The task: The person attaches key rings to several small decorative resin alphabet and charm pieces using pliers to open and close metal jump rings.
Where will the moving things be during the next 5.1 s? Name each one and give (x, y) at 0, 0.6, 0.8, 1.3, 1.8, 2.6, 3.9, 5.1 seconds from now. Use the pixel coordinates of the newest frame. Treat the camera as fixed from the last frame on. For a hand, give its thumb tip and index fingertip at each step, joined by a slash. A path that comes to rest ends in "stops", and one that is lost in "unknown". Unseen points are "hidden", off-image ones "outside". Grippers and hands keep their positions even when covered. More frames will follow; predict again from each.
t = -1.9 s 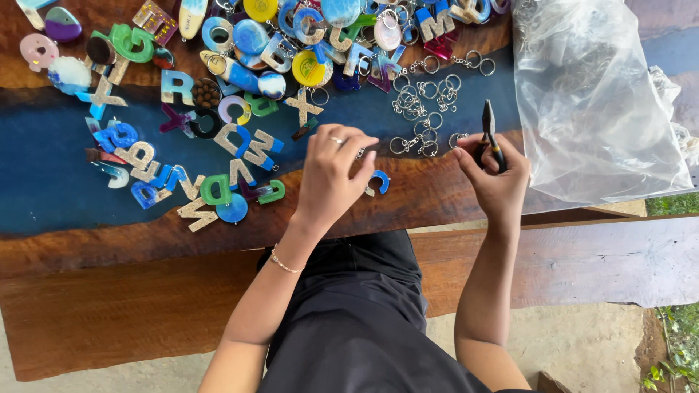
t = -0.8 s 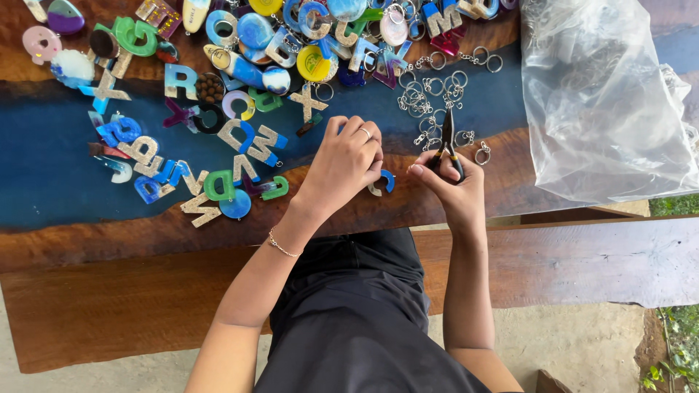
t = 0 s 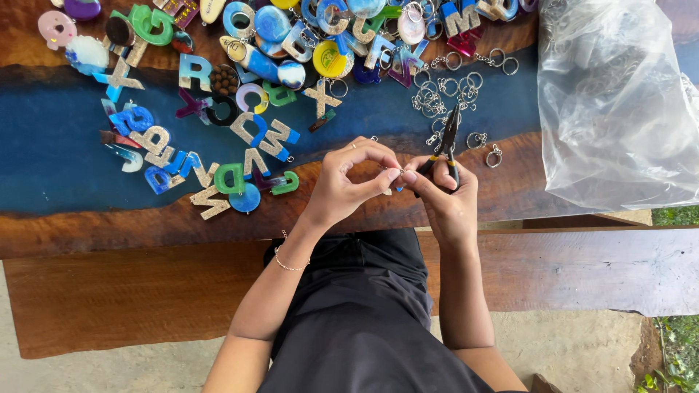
black-handled needle-nose pliers: (446, 147) (477, 160) (492, 161) (448, 150) (448, 151) (448, 159) (423, 179) (423, 182)
blue and silver resin letter C: (395, 188) (390, 182) (395, 183) (393, 175) (395, 177) hidden (383, 178) (377, 178)
tiny metal eye pin: (402, 171) (426, 167) (435, 176) (414, 176) (414, 177) (403, 172) (389, 172) (385, 175)
left hand: (398, 175)/(397, 171) (407, 190)/(403, 160) (396, 191)/(401, 168) (403, 189)/(397, 154) (403, 191)/(398, 154) (397, 176)/(399, 172) (385, 174)/(385, 176) (385, 177)/(383, 175)
right hand: (404, 175)/(447, 193) (431, 172)/(461, 199) (448, 173)/(476, 199) (417, 178)/(456, 192) (419, 178)/(456, 191) (404, 174)/(439, 199) (419, 193)/(440, 201) (420, 197)/(443, 204)

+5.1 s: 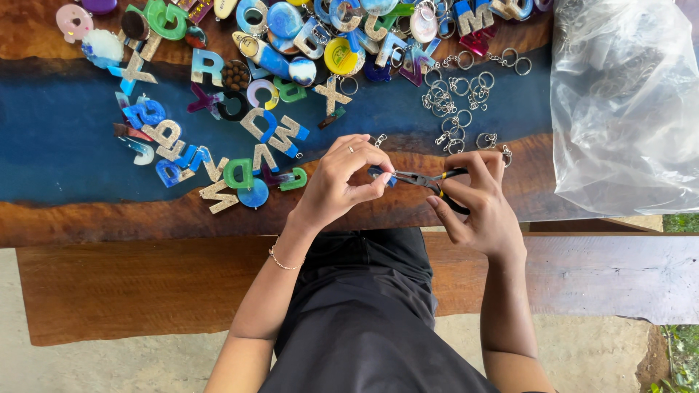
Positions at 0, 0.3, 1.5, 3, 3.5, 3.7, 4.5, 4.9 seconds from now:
right hand: (428, 196)/(451, 204) (427, 197)/(446, 203) (430, 194)/(453, 207) (425, 198)/(444, 206) (424, 197)/(445, 207) (424, 197)/(444, 208) (420, 193)/(441, 208) (420, 194)/(438, 213)

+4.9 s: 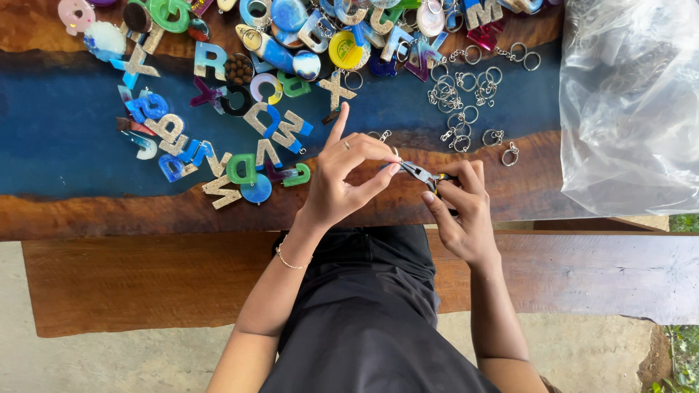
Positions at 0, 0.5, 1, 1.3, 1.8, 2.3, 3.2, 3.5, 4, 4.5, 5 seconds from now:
black-handled needle-nose pliers: (430, 179) (436, 182) (438, 187) (438, 187) (459, 169) (444, 165) (444, 161) (440, 156) (438, 152) (435, 148) (438, 168)
blue and silver resin letter C: (388, 167) (401, 184) (403, 197) (403, 196) (401, 173) (398, 175) (392, 178) (388, 179) (391, 179) (392, 179) (370, 174)
tiny metal eye pin: (401, 163) (407, 171) (407, 180) (406, 180) (400, 165) (411, 173) (409, 180) (406, 180) (405, 179) (405, 178) (386, 178)
left hand: (399, 165)/(400, 165) (402, 174)/(402, 175) (403, 182)/(403, 184) (402, 181)/(401, 183) (397, 169)/(394, 169) (406, 179)/(406, 177) (409, 185)/(413, 179) (406, 185)/(408, 176) (406, 182)/(404, 179) (404, 180)/(401, 180) (389, 184)/(385, 175)
right hand: (425, 191)/(443, 210) (425, 200)/(450, 208) (434, 202)/(460, 211) (436, 202)/(463, 212) (453, 182)/(449, 201) (409, 179)/(458, 208) (414, 179)/(457, 210) (415, 178)/(453, 203) (411, 176)/(450, 198) (410, 175)/(450, 192) (436, 182)/(430, 205)

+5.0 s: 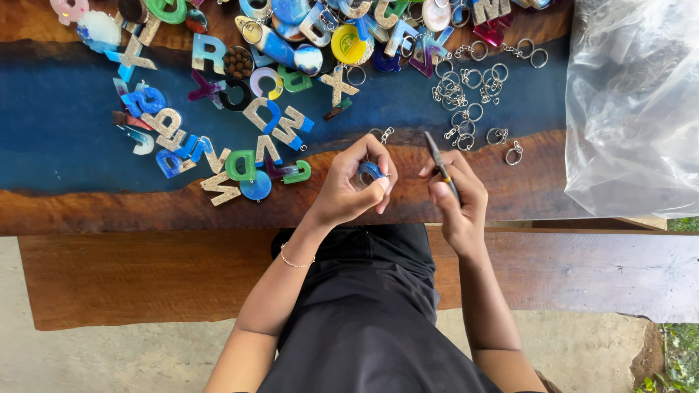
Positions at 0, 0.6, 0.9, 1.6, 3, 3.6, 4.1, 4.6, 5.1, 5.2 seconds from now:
black-handled needle-nose pliers: (441, 167) (455, 178) (430, 180) (429, 178) (446, 156) (442, 142) (458, 143) (462, 145) (469, 155) (468, 159)
blue and silver resin letter C: (371, 172) (378, 183) (375, 186) (379, 189) (383, 159) (380, 155) (376, 157) (371, 163) (378, 173) (379, 173)
silver key ring with chain: hidden hidden hidden hidden hidden hidden (414, 157) (414, 155) (432, 163) (432, 167)
tiny metal eye pin: (388, 177) (395, 189) (397, 191) (401, 193) (402, 162) hidden hidden hidden hidden hidden
left hand: (391, 183)/(387, 173) (397, 197)/(394, 185) (394, 202)/(391, 181) (399, 198)/(401, 171) (382, 153)/(400, 135) (391, 159)/(398, 126) (391, 169)/(392, 138) (387, 167)/(392, 146) (396, 178)/(401, 153) (396, 179)/(402, 154)
right hand: (439, 182)/(433, 204) (425, 194)/(434, 203) (397, 194)/(405, 184) (402, 190)/(412, 192) (400, 164)/(428, 191) (401, 155)/(431, 175) (414, 156)/(445, 179) (416, 159)/(450, 185) (418, 169)/(455, 196) (418, 175)/(456, 202)

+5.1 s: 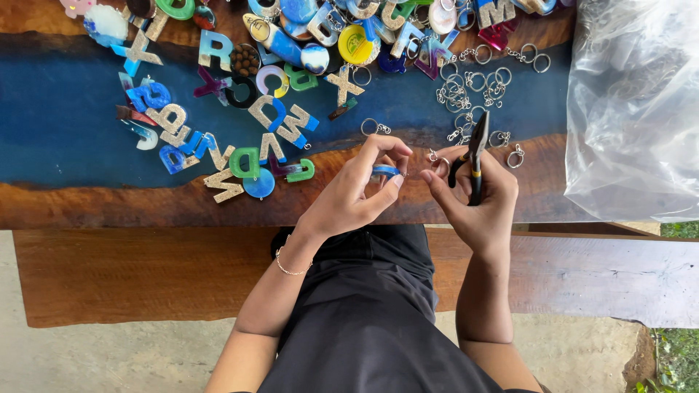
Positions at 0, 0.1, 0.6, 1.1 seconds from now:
silver key ring with chain: (438, 163) (438, 167) (433, 180) (437, 179)
right hand: (423, 168)/(460, 196) (424, 174)/(461, 201) (424, 181)/(464, 209) (423, 177)/(473, 205)

